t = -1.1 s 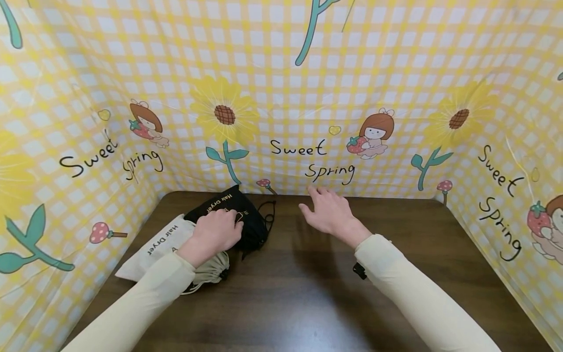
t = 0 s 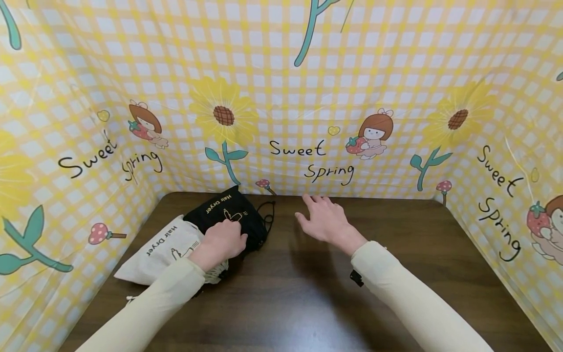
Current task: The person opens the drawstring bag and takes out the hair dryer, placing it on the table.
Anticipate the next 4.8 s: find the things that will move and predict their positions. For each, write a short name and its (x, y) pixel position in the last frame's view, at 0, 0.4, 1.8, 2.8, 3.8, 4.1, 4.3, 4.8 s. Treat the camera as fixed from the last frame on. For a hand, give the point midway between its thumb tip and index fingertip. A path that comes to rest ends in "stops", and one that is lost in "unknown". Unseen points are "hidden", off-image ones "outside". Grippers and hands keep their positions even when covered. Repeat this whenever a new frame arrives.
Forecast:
black drawstring hair dryer bag: (233, 217) (233, 217) (233, 217) (237, 220) (244, 223) (247, 224) (249, 225) (253, 227)
left hand: (233, 237) (235, 238) (237, 240) (243, 242) (251, 247) (254, 248) (255, 249) (259, 251)
right hand: (290, 203) (289, 206) (286, 217) (286, 220) (286, 224) (285, 226) (285, 228) (283, 234)

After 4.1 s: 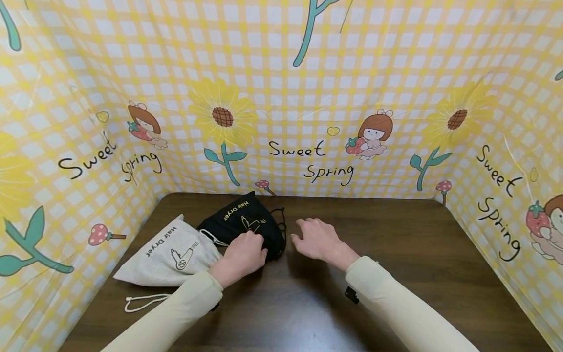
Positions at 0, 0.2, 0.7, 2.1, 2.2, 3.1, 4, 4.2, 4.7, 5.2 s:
black drawstring hair dryer bag: (246, 225) (248, 226) (253, 227) (260, 229) (260, 230) (263, 230) stops
left hand: (253, 249) (255, 250) (259, 252) (265, 255) (265, 255) (269, 257) (262, 256) (251, 250) (230, 255) (251, 262)
right hand: (285, 227) (284, 228) (283, 235) (288, 248) stops

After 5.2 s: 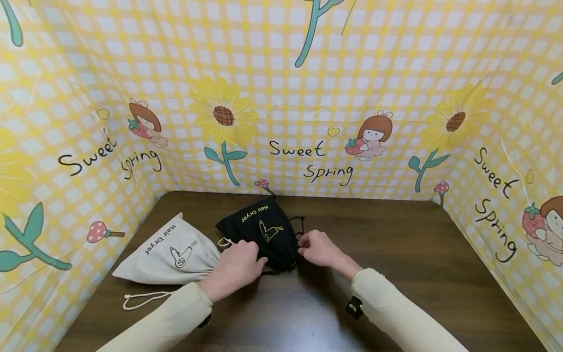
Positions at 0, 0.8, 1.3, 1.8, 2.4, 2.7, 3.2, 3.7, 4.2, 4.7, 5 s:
left hand: (251, 261) (264, 263) (266, 261) (267, 260) (269, 259) (269, 259) (268, 258) stops

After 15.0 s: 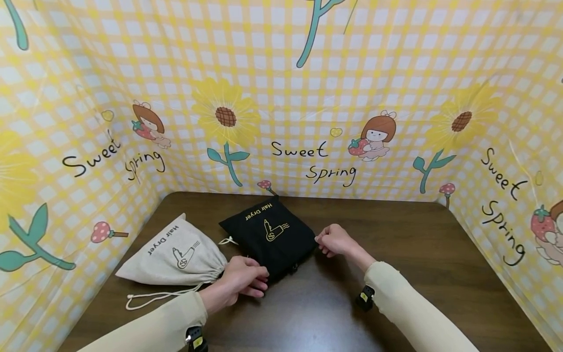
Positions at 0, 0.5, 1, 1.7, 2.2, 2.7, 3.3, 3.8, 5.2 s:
black drawstring hair dryer bag: (272, 235) (272, 235) (272, 235) (272, 233) (273, 233) (272, 234) (274, 237) (277, 239) (285, 243)
left hand: (257, 270) (257, 270) (253, 271) (252, 272) (251, 272) (252, 272) (258, 275) (271, 276) (301, 277)
right hand: (308, 240) (305, 240) (308, 238) (310, 236) (310, 235) (309, 236) (310, 236) (315, 236) (324, 249)

